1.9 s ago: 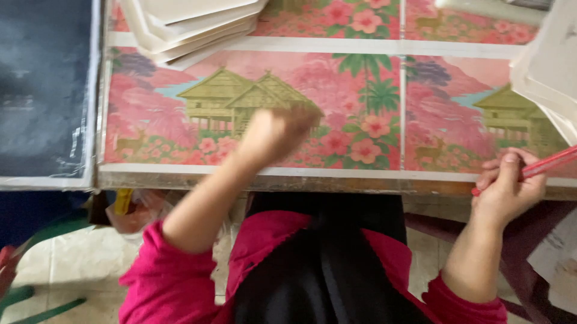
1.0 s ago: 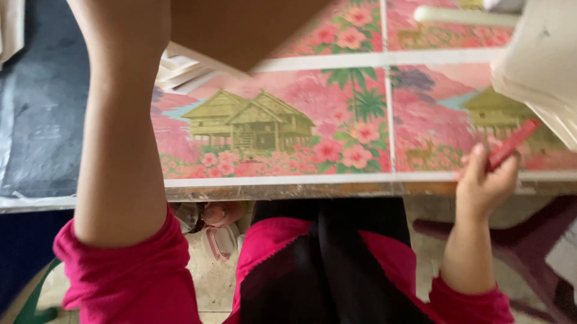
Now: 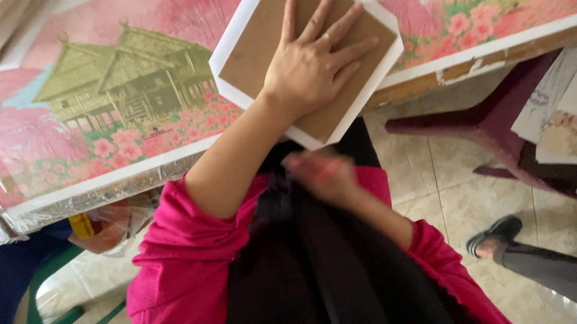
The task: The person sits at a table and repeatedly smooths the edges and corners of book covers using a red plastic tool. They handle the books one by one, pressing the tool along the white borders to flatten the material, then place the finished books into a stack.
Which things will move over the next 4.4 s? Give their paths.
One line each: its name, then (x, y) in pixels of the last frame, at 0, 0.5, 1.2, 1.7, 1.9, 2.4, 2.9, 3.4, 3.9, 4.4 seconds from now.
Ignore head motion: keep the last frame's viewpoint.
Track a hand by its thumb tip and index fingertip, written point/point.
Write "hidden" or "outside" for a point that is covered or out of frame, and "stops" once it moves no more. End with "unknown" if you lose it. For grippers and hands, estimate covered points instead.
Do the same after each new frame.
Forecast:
red plastic tool: (326, 171) (361, 117) (376, 101) (291, 123) (382, 77) (388, 81) (347, 94) (424, 110) (444, 111) (378, 168)
white and brown book cover: (307, 56) (292, 74) (299, 27) (298, 34) (298, 40) (296, 41) (298, 32) (284, 66) (337, 109) (316, 71)
left hand: (360, 62)/(377, 40) (358, 162)/(345, 100) (337, 84)/(360, 57) (277, 106)/(270, 74) (267, 105)/(271, 77) (283, 105)/(274, 75) (288, 90)/(277, 74) (263, 66)/(272, 59) (384, 135)/(406, 109) (384, 121)/(388, 60)
right hand: (296, 175)/(291, 160) (369, 119)/(364, 105) (377, 119)/(382, 85) (302, 150)/(296, 122) (384, 96)/(390, 69) (390, 97)/(395, 71) (351, 113)/(346, 79) (412, 126)/(420, 102) (398, 112)/(448, 92) (359, 169)/(371, 163)

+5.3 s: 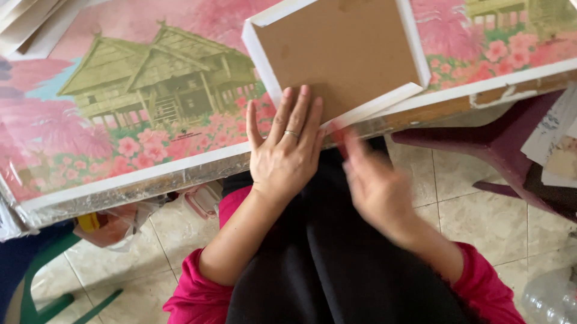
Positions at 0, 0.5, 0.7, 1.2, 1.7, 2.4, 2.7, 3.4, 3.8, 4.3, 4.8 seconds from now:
red plastic tool: (341, 142) (393, 105) (457, 103) (466, 116) (466, 180) outside outside (559, 65) (537, 89) (495, 133) (447, 129)
white and brown book cover: (336, 56) (333, 46) (335, 57) (365, 78) (362, 136) outside outside outside outside outside hidden
white and brown book cover: outside outside outside outside outside outside outside outside outside outside (361, 83)
left hand: (324, 124)/(321, 96) (328, 100)/(319, 97) (377, 134)/(379, 107) (273, 101)/(283, 86) (335, 154)/(351, 142) (299, 126)/(300, 105) (297, 126)/(300, 104) outside (78, 18)/(82, 1) (274, 69)/(224, 85) (417, 139)/(440, 120)
right hand: (367, 151)/(367, 123) (391, 124)/(395, 103) (453, 115)/(471, 94) (444, 134)/(436, 117) (447, 162)/(468, 137) outside (557, 6)/(559, 16) outside (507, 81)/(519, 59) (477, 142)/(488, 117) (415, 131)/(456, 112)

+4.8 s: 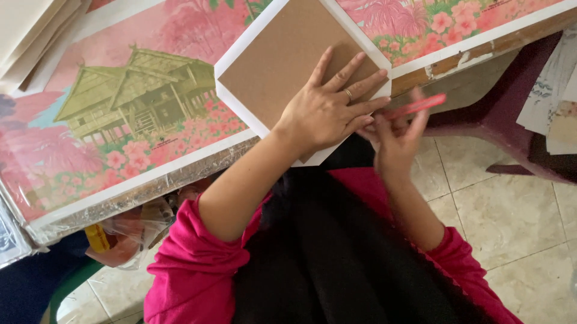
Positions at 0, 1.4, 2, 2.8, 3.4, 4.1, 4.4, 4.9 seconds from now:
red plastic tool: (408, 109) (415, 87) (363, 93) (372, 87) (397, 137) (388, 138) (338, 198) (373, 88)
white and brown book cover: (303, 74) (278, 59) (272, 58) (274, 60) (303, 85) (307, 99) (305, 81) (285, 60)
left hand: (373, 120)/(391, 99) (339, 104)/(357, 73) (281, 128)/(264, 94) (265, 118)/(264, 99) (342, 83)/(357, 60) (363, 116)/(386, 87) (378, 97)/(379, 52) (320, 92)/(359, 59)
right hand: (377, 115)/(415, 92) (420, 107)/(426, 83) (368, 109)/(369, 85) (376, 104)/(375, 80) (381, 145)/(378, 138) (349, 133)/(386, 114) (321, 185)/(321, 178) (369, 112)/(370, 83)

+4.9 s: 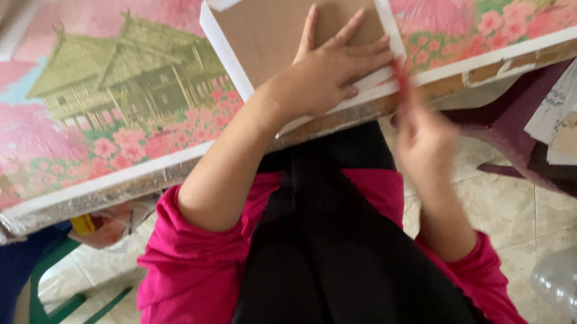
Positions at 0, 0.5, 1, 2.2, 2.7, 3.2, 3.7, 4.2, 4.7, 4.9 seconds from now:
red plastic tool: (404, 90) (313, 127) (355, 97) outside outside outside (407, 41) (439, 77) (455, 120) (379, 129)
white and brown book cover: (302, 43) (298, 39) (299, 44) outside stops
white and brown book cover: outside outside outside outside outside outside outside hidden (260, 60) (278, 93)
left hand: (343, 88)/(393, 55) (299, 115)/(292, 84) (277, 110)/(287, 87) (249, 118)/(257, 102) (256, 127)/(265, 114) (263, 115)/(264, 103) outside outside (335, 138)/(324, 97) (326, 158)/(328, 152)
right hand: (394, 115)/(402, 85) (338, 140)/(334, 110) (360, 130)/(361, 102) outside outside outside (380, 45)/(376, 30) (423, 67)/(410, 62) (428, 127)/(436, 115) (374, 126)/(385, 117)

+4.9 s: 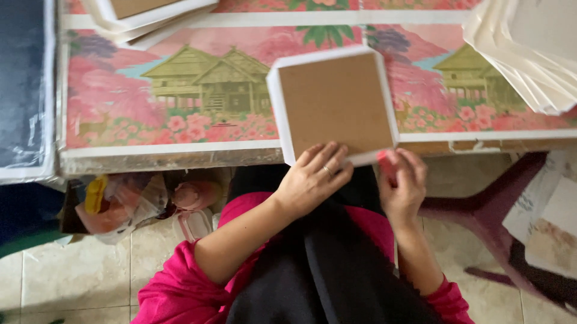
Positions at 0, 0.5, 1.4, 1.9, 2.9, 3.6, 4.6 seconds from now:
red plastic tool: (388, 167) (408, 160) (407, 141) (339, 157) (386, 190) (351, 201) (380, 147)
white and brown book cover: (334, 106) (341, 107) (349, 92) (350, 89) (391, 108) (362, 118) (348, 91)
left hand: (348, 171)/(351, 164) (346, 154)/(340, 157) (359, 131)/(365, 121) (318, 141)/(322, 122) (411, 140)/(423, 123) (411, 130)/(427, 117) (357, 144)/(366, 114)
right hand: (384, 167)/(394, 157) (384, 153)/(392, 147) (399, 162)/(404, 141) (349, 179)/(350, 154) (388, 185)/(381, 183) (331, 195)/(345, 180) (388, 170)/(391, 151)

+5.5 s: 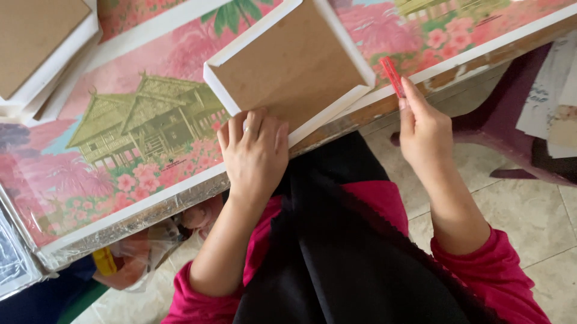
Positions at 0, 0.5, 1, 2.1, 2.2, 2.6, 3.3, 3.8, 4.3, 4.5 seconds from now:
red plastic tool: (395, 83) (400, 111) (391, 119) outside (496, 31) (468, 54) (440, 91) (421, 116) (421, 137) (309, 214)
white and brown book cover: (288, 74) (227, 66) (281, 99) outside outside hidden hidden hidden hidden hidden
white and brown book cover: (34, 36) (34, 36) (34, 36) (34, 36) (34, 36) (24, 39) outside (335, 110) (327, 118) (316, 95)
left hand: (288, 128)/(278, 118) (193, 147)/(193, 142) (226, 145)/(225, 137) (283, 174)/(289, 170) (270, 168)/(277, 157) (80, 59)/(43, 37) outside (362, 159)/(351, 167) (379, 128)/(398, 106) (377, 93)/(380, 68)
right hand: (397, 110)/(396, 87) (389, 122)/(395, 107) (372, 131)/(361, 125) outside (453, 18)/(455, 21) (455, 40)/(451, 38) (445, 40)/(437, 47) (418, 123)/(412, 115) (378, 141)/(408, 122) (307, 207)/(301, 195)

